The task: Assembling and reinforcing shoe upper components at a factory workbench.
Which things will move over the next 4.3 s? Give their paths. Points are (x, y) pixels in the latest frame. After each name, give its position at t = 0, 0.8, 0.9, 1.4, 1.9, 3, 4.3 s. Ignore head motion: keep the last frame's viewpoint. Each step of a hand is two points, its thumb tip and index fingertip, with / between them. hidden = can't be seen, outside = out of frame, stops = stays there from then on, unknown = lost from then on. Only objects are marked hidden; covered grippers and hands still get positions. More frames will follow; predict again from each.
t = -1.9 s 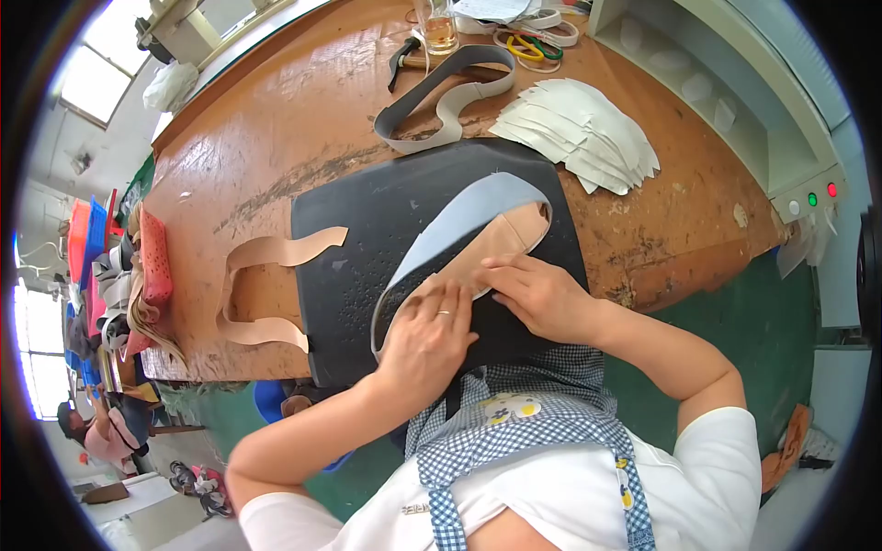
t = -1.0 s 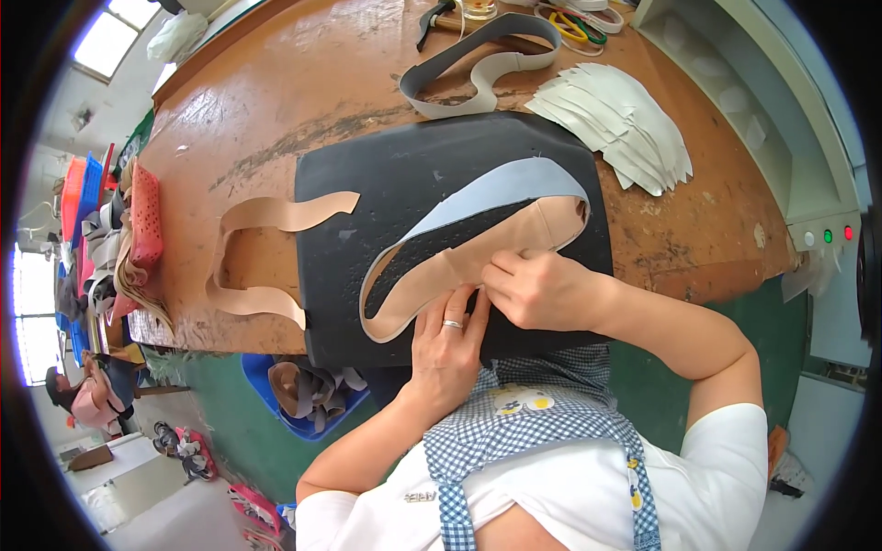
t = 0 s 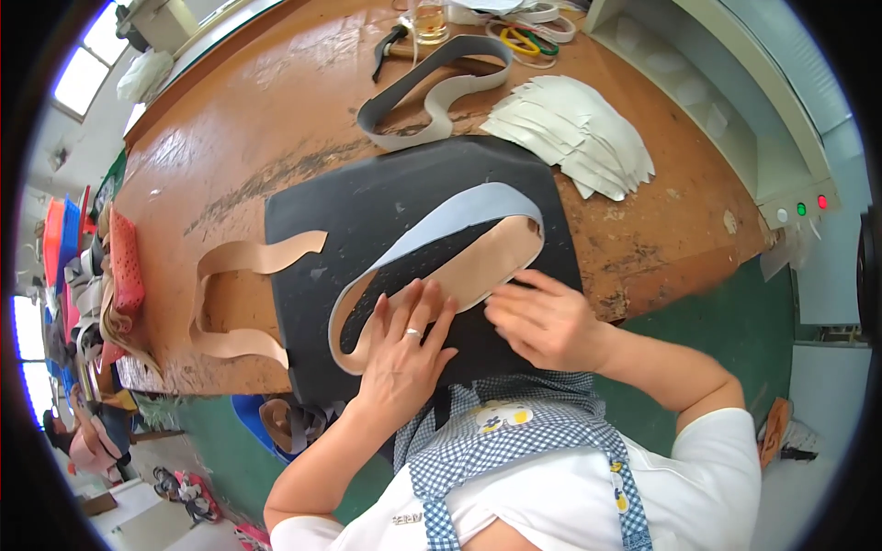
light blue shoe upper loop with tan lining: (455, 264) (393, 286) (400, 279) (439, 331) (380, 308) (382, 318) (402, 299)
left hand: (445, 355)/(450, 300) (388, 220)/(377, 225) (378, 226)/(367, 239) (438, 275)/(429, 261) (407, 290)/(409, 278) (430, 283)/(418, 263) (422, 298)/(419, 298)
right hand: (509, 333)/(493, 312) (477, 214)/(474, 159) (452, 258)/(457, 176) (473, 219)/(475, 220) (450, 226)/(450, 227) (444, 240)/(447, 235) (425, 247)/(433, 264)

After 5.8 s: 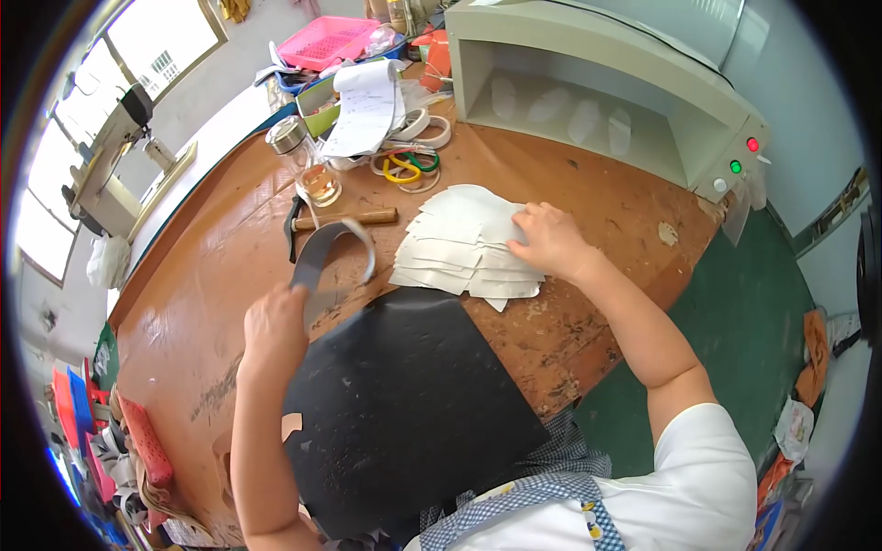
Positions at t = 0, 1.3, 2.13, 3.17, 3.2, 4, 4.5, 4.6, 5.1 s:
grey shoe upper loop with cream backing: (328, 258) (321, 329) (321, 329) (274, 357) (273, 357) (325, 399) (321, 400) stops
white reinforcement piece: (620, 132) (619, 129) (409, 445) (460, 388) (456, 390) (402, 423) (377, 437) (374, 438) (369, 440)
left hand: (291, 320)/(303, 302) (453, 404)/(454, 393) (402, 401)/(406, 393) (241, 399)/(237, 376) (258, 392)/(250, 371) (361, 437)/(358, 422) (367, 443)/(372, 425) stops
right hand: (511, 248)/(521, 228) (628, 108)/(636, 110) (458, 384)/(473, 421) (470, 382)/(459, 366) (466, 384)/(455, 369) (410, 410)/(399, 383) (393, 434)/(380, 397) (391, 437)/(377, 402) (387, 436)/(373, 402)

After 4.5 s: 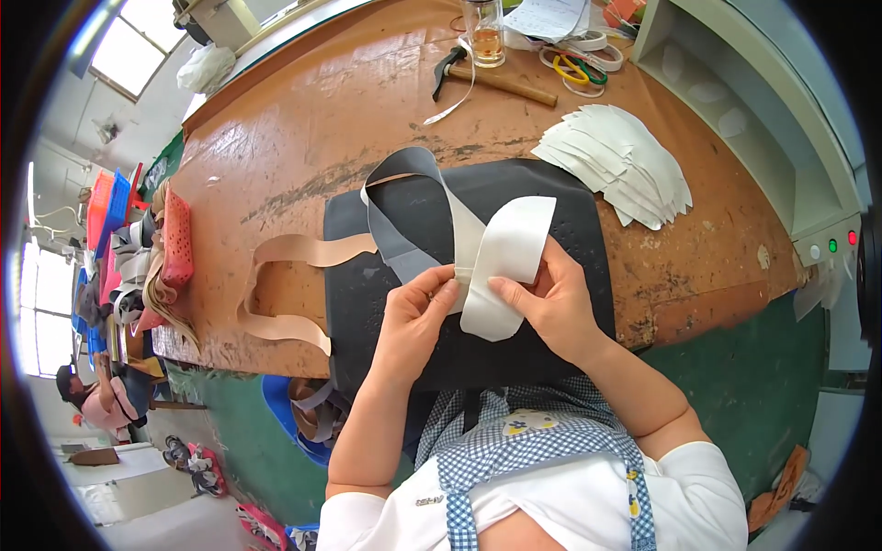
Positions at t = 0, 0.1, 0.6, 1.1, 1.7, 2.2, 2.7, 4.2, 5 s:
grey shoe upper loop with cream backing: (427, 223) (428, 225) (421, 227) (419, 227) (415, 229) (414, 223) (415, 221) (415, 216) (413, 210)
white reinforcement piece: (506, 266) (503, 264) (496, 266) (487, 266) (473, 267) (464, 265) (471, 267) (465, 267) (450, 260)
left hand: (457, 286)/(466, 272) (460, 287)/(470, 275) (454, 293)/(465, 280) (446, 286)/(459, 281) (449, 305)/(452, 294) (439, 312)/(439, 290) (434, 297)/(444, 287) (447, 290)/(450, 280) (425, 297)/(430, 277)
right hand: (495, 284)/(499, 242) (492, 287)/(494, 245) (486, 285)/(488, 244) (478, 287)/(479, 247) (478, 281)/(476, 257) (467, 280)/(466, 257) (468, 296)/(471, 264) (473, 274)/(477, 244) (450, 281)/(461, 256)

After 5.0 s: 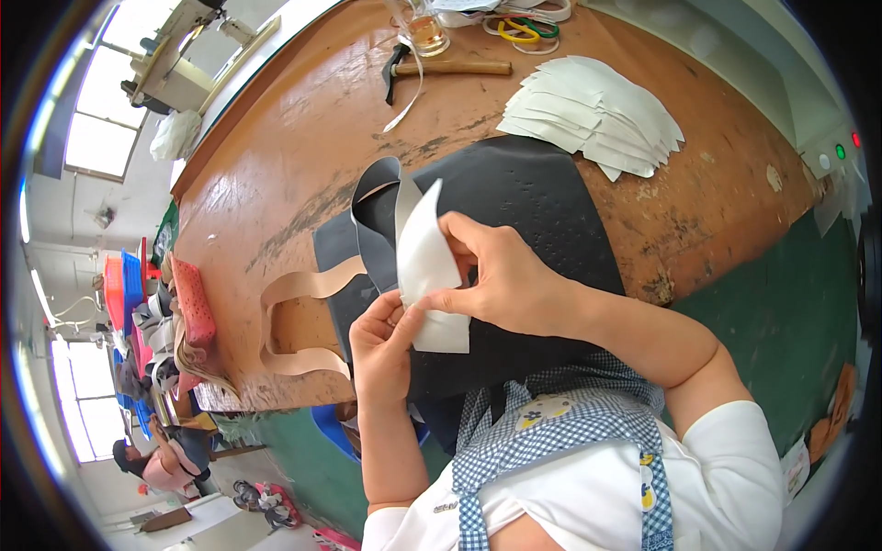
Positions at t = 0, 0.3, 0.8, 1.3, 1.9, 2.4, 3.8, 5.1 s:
grey shoe upper loop with cream backing: (382, 227) (385, 233) (402, 232) (399, 230) (387, 232) (378, 234) (411, 281) (489, 208)
white reinforcement piece: (430, 267) (446, 280) (505, 317) (475, 268) (441, 271) (432, 269) (433, 329) (478, 276)
left hand: (416, 308)/(418, 287) (416, 292)/(434, 283) (423, 263)/(445, 260) (434, 270)/(457, 264) (426, 306)/(429, 288) (424, 316)/(420, 284) (392, 344)/(417, 312) (452, 276)/(438, 243)
right hand: (430, 291)/(438, 262) (451, 305)/(441, 277) (487, 303)/(476, 256) (472, 278)/(466, 240) (444, 269)/(449, 247) (437, 271)/(439, 243) (462, 301)/(412, 243) (497, 333)/(482, 285)

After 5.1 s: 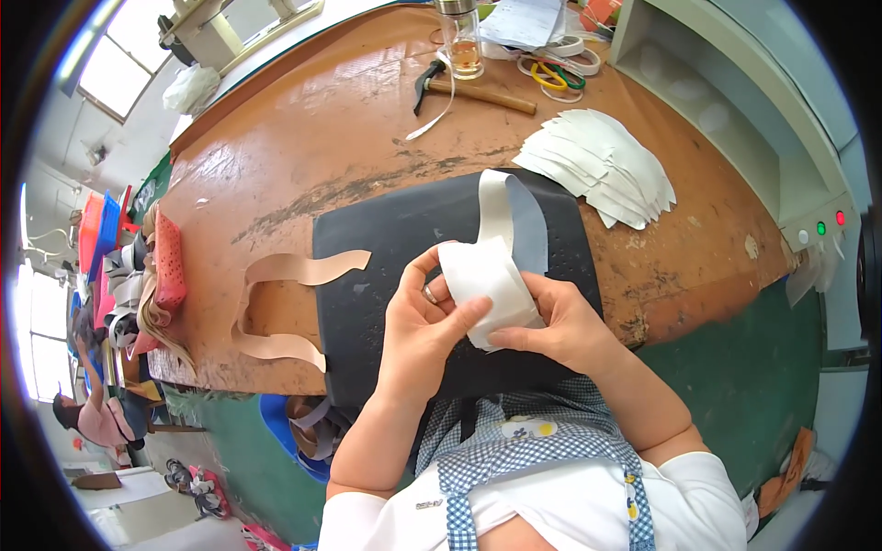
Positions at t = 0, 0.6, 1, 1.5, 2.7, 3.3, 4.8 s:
grey shoe upper loop with cream backing: (507, 227) (511, 232) (510, 231) (500, 235) (455, 209) (476, 283) (451, 254)
white reinforcement piece: (485, 287) (480, 292) (481, 287) (506, 305) (456, 254) (428, 232) (434, 249)
left hand: (465, 281)/(451, 251) (492, 292)/(453, 237) (486, 289)/(451, 245) (507, 308)/(477, 273) (409, 229)/(432, 225) (440, 258)/(428, 233) (442, 284)/(440, 281)
right hand: (495, 342)/(484, 297) (498, 327)/(487, 314) (506, 316)/(488, 308) (524, 324)/(503, 313) (465, 236)/(472, 258) (422, 201)/(436, 228) (492, 289)/(475, 275)

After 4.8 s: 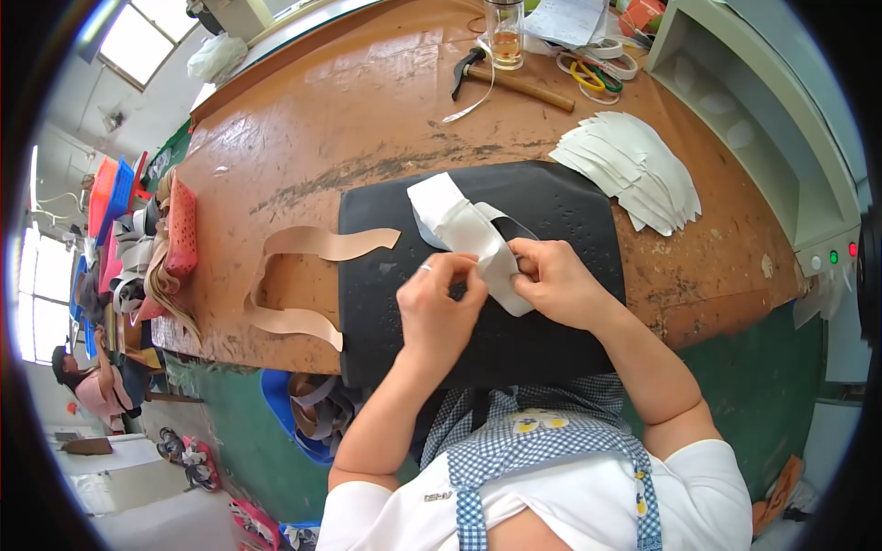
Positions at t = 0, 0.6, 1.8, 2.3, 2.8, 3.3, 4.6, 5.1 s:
grey shoe upper loop with cream backing: (482, 241) (483, 232) (492, 259) (488, 248) (498, 262) (497, 251) (478, 308) (462, 302)
white reinforcement piece: (466, 234) (469, 242) (464, 233) (449, 244) (468, 241) (469, 240) (447, 232) (398, 332)
left hand: (472, 270)/(470, 267) (466, 269)/(458, 266) (458, 280)/(444, 263) (431, 224)/(435, 222) (442, 221)/(452, 215) (441, 240)/(453, 229) (454, 285)/(459, 265) (357, 266)/(381, 229)
right hand: (521, 280)/(504, 265) (497, 268)/(482, 266) (496, 241)/(475, 251) (490, 295)/(486, 273) (486, 288)/(482, 276) (510, 299)/(484, 259) (499, 286)/(512, 289) (531, 341)/(511, 330)

